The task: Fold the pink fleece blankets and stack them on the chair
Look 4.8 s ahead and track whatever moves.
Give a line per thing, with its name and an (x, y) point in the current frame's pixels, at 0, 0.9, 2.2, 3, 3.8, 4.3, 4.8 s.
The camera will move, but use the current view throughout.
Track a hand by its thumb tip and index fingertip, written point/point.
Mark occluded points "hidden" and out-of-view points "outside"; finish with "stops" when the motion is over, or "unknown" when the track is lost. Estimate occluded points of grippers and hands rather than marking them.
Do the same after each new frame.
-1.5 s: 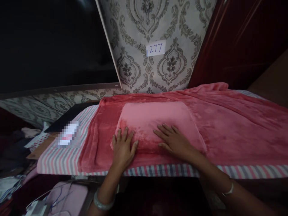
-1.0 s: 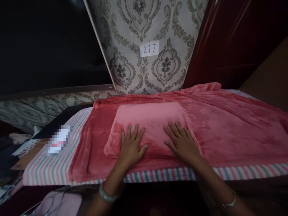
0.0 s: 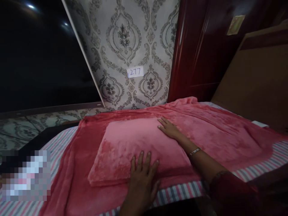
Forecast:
left hand: (155, 178)/(159, 161) (149, 179)/(153, 164) (117, 126)/(119, 126) (138, 138)/(141, 129) (149, 139)/(153, 132) (129, 118)/(126, 120) (139, 157)/(138, 140)
right hand: (159, 125)/(158, 119) (169, 155)/(166, 143) (114, 197)/(106, 173) (127, 190)/(118, 168) (138, 169)/(131, 153) (141, 168)/(134, 153) (144, 135)/(139, 130)

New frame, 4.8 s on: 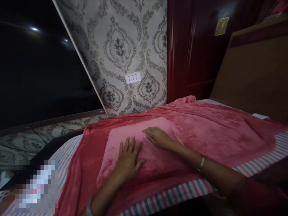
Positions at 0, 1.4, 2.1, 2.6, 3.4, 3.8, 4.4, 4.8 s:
left hand: (144, 160)/(142, 142) (163, 181)/(163, 161) (151, 179)/(152, 162) (153, 179)/(152, 162) (146, 182)/(148, 163) (146, 182)/(148, 162) (142, 135)/(143, 128) (123, 130)/(117, 128)
right hand: (147, 138)/(142, 133) (171, 141)/(169, 131) (161, 165)/(157, 150) (186, 152)/(183, 138) (146, 131)/(144, 125) (154, 123)/(155, 116) (140, 140)/(144, 129) (138, 140)/(144, 129)

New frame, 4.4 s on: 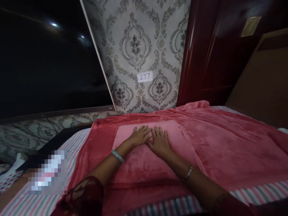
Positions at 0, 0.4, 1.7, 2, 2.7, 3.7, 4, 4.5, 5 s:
left hand: (150, 136)/(151, 129) (130, 128)/(124, 125) (134, 153)/(133, 142) (152, 170)/(150, 154) (114, 172)/(116, 162) (108, 173)/(110, 161) (107, 175)/(108, 164) (138, 157)/(136, 143) (126, 152)/(123, 141)
right hand: (147, 140)/(152, 129) (145, 140)/(151, 130) (170, 139)/(168, 128) (160, 160)/(156, 148) (193, 160)/(188, 148) (193, 162)/(191, 149) (193, 162)/(192, 150) (155, 158)/(150, 145) (152, 168)/(144, 155)

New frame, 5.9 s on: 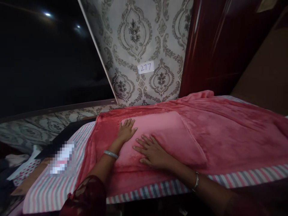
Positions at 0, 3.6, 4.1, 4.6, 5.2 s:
folded light pink fleece blanket: (158, 138) (158, 138) (148, 139) (170, 138) (183, 160)
right hand: (139, 163)/(134, 149) (184, 134)/(182, 123) (189, 137)/(185, 121) (212, 112)/(206, 101) (245, 191)/(211, 180)

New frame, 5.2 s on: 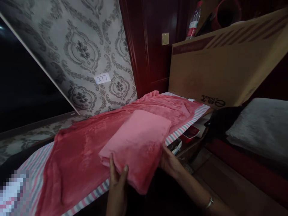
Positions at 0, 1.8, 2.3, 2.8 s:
folded light pink fleece blanket: (137, 144) outside outside outside
left hand: (126, 162)/(111, 154) (253, 57)/(241, 63) (286, 78)/(270, 69) (282, 79)/(261, 72)

